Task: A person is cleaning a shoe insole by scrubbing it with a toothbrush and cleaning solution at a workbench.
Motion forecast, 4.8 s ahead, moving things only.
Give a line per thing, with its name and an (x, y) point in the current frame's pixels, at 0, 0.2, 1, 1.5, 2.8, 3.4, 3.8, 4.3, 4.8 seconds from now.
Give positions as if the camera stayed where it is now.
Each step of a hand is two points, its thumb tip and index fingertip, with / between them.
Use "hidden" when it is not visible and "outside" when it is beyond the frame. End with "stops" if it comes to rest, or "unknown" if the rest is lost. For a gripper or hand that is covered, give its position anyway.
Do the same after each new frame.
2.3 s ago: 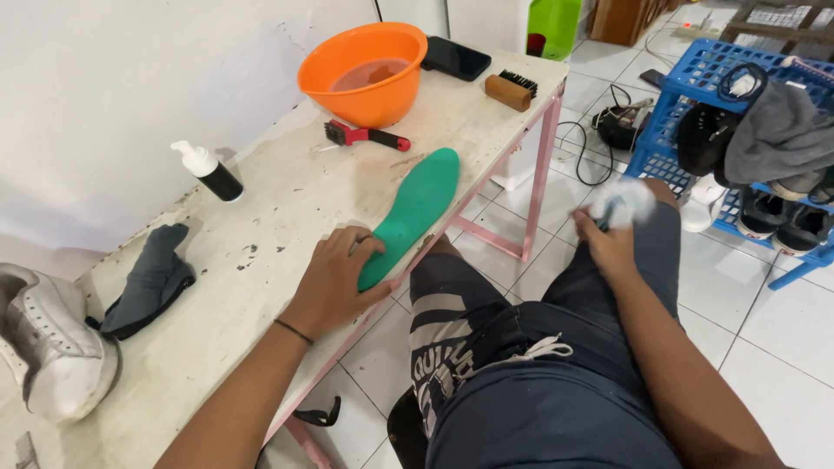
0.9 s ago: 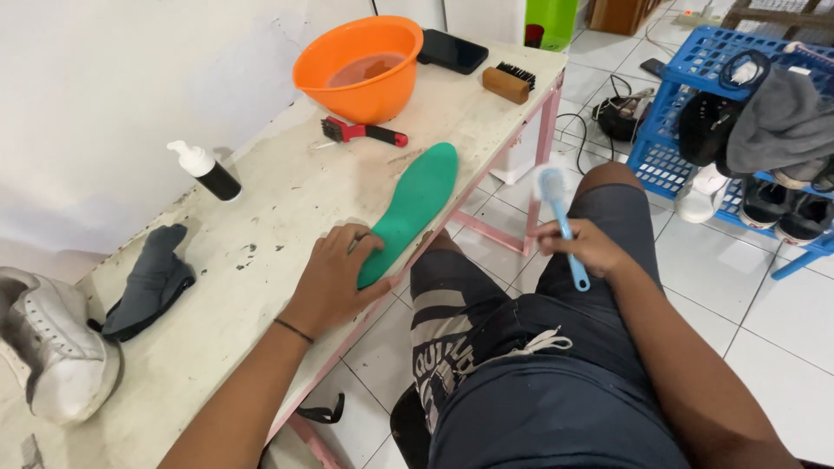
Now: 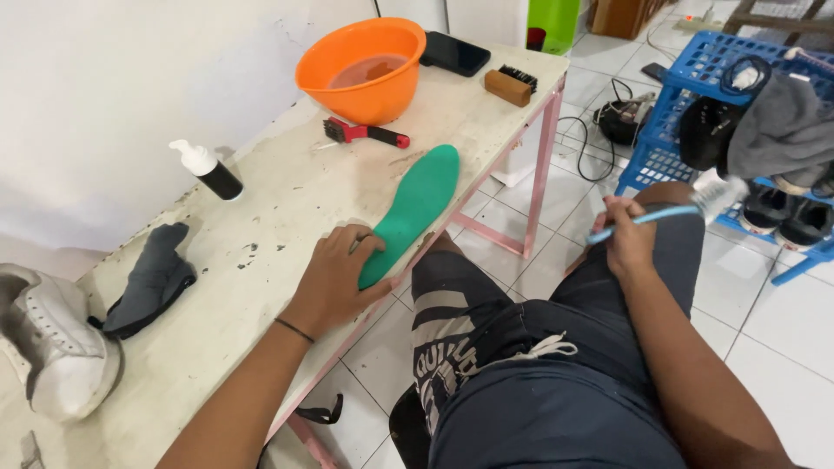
blue brush with white bristles: (667, 212) (636, 180) (601, 198) (536, 203) (456, 155) (462, 141) (445, 168) (453, 143) (439, 173)
right hand: (609, 200)/(608, 196) (609, 196)/(616, 200) (559, 215)/(554, 224) (523, 230)/(528, 248) (489, 164)/(479, 160) (493, 151)/(483, 143) (478, 174)/(475, 167) (483, 155)/(478, 148) (470, 176)/(468, 168)

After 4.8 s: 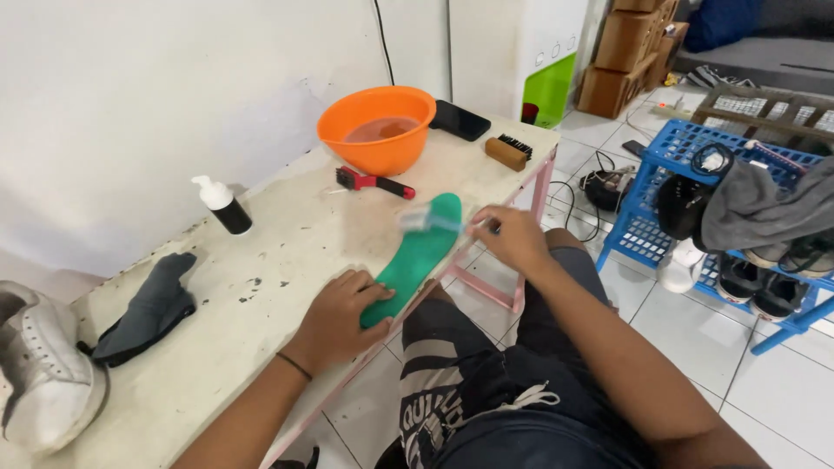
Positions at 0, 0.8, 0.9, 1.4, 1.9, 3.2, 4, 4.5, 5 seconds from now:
blue brush with white bristles: (446, 224) (450, 241) (469, 211) (479, 209) (468, 233) (450, 272) (455, 246) (495, 198) (472, 243)
green shoe insole: (414, 258) (416, 256) (417, 259) (421, 257) (445, 213) (424, 245) (413, 247) (420, 253) (420, 252)
left hand: (390, 316)/(390, 298) (393, 314)/(392, 294) (393, 313)/(392, 294) (392, 316)/(392, 297) (383, 311)/(389, 303) (391, 306)/(390, 300) (391, 307)/(388, 303) (390, 311)/(380, 312) (391, 308)/(379, 313)
right hand: (474, 229)/(472, 221) (474, 249)/(478, 243) (492, 222)/(498, 218) (499, 224)/(508, 222) (491, 246)/(500, 243) (474, 277)/(481, 276) (474, 255)/(483, 251) (516, 213)/(524, 212) (498, 251)/(501, 248)

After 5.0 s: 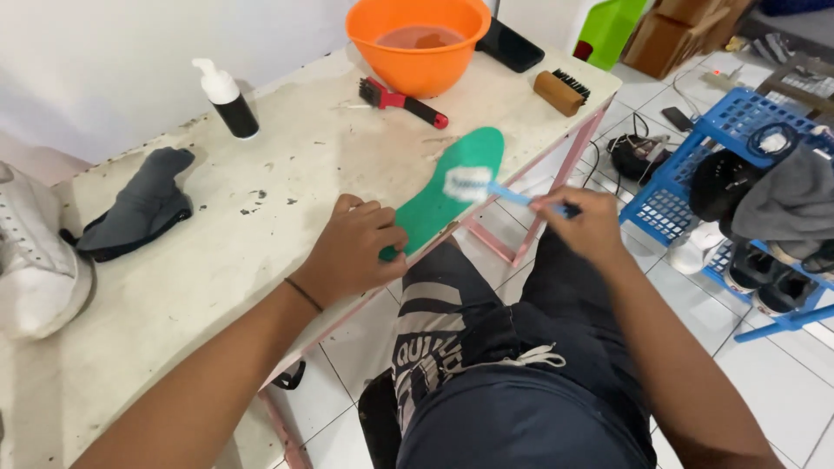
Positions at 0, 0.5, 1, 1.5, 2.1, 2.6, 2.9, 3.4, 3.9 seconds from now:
blue brush with white bristles: (503, 193) (553, 136) (516, 150) (496, 161) (524, 138) (499, 163) (526, 136) (477, 180) (521, 145)
right hand: (530, 206)/(535, 203) (572, 160)/(584, 165) (538, 167)/(546, 166) (516, 175)/(523, 177) (542, 155)/(554, 157) (526, 182)/(533, 184) (546, 159)/(558, 161) (498, 193)/(506, 187) (536, 162)/(548, 161)

